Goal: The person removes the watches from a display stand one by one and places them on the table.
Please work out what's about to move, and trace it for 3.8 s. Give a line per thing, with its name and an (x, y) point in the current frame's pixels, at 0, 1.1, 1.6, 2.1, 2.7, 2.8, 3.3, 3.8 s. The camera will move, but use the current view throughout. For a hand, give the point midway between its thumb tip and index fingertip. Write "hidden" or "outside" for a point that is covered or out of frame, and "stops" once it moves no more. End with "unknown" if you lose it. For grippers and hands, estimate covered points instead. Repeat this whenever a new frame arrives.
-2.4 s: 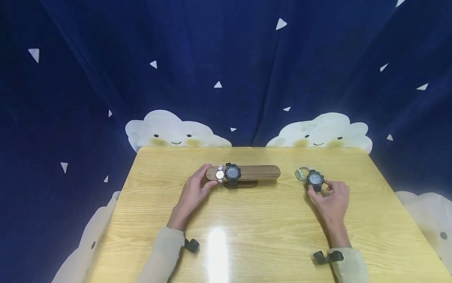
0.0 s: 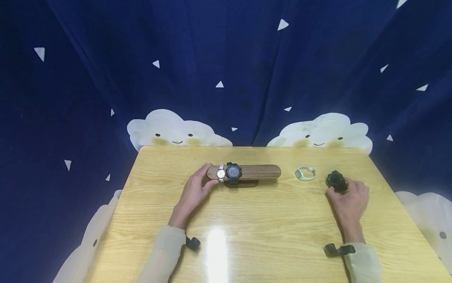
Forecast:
right hand: (340, 183) (338, 182) (338, 183) (337, 184) (326, 184) (323, 183) (307, 180) (293, 176)

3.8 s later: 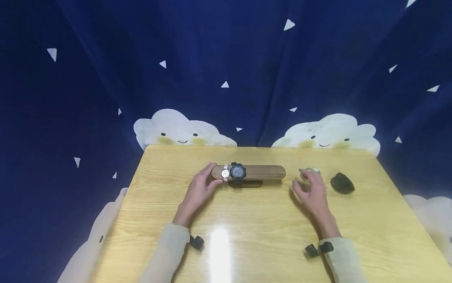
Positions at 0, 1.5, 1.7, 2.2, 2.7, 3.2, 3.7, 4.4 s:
right hand: (298, 177) (277, 173) stops

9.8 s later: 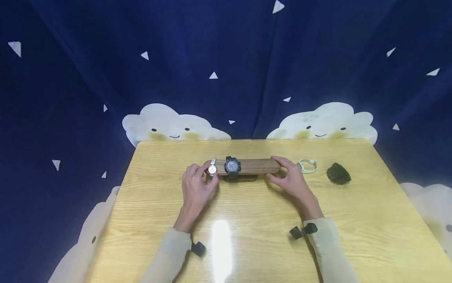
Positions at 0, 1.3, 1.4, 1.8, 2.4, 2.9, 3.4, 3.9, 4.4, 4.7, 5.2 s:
small silver watch with white dial: (213, 168) (210, 169) (209, 169) (207, 168) (205, 167) (202, 166) (200, 166) (198, 166) (193, 165) (190, 165) (185, 165)
left hand: (215, 168) (212, 168) (211, 169) (209, 169) (207, 168) (205, 167) (203, 166) (201, 166) (196, 165) (193, 165) (188, 165)

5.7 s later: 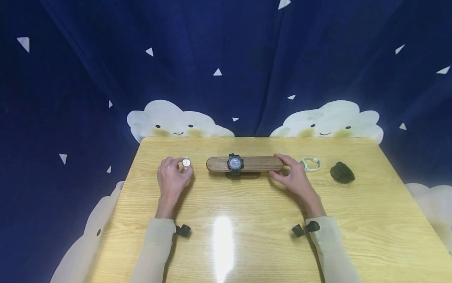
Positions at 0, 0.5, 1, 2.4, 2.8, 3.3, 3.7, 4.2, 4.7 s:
left hand: (188, 163) (187, 163) (189, 164) (190, 168) (190, 166) (193, 163) (203, 162) (215, 164) (223, 166)

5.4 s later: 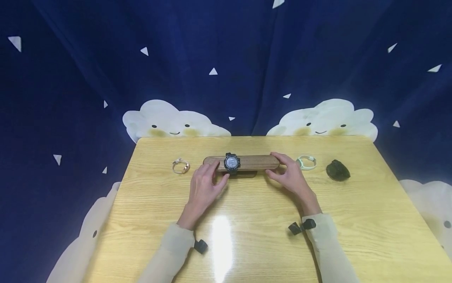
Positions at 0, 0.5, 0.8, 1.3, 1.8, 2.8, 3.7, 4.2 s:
black digital sports watch: (232, 163) (232, 163) (232, 163) (232, 162) (232, 163) (229, 163) (224, 164) (222, 163)
left hand: (226, 168) (228, 169) (230, 167) (232, 165) (234, 164) (231, 164) (227, 164) (225, 164)

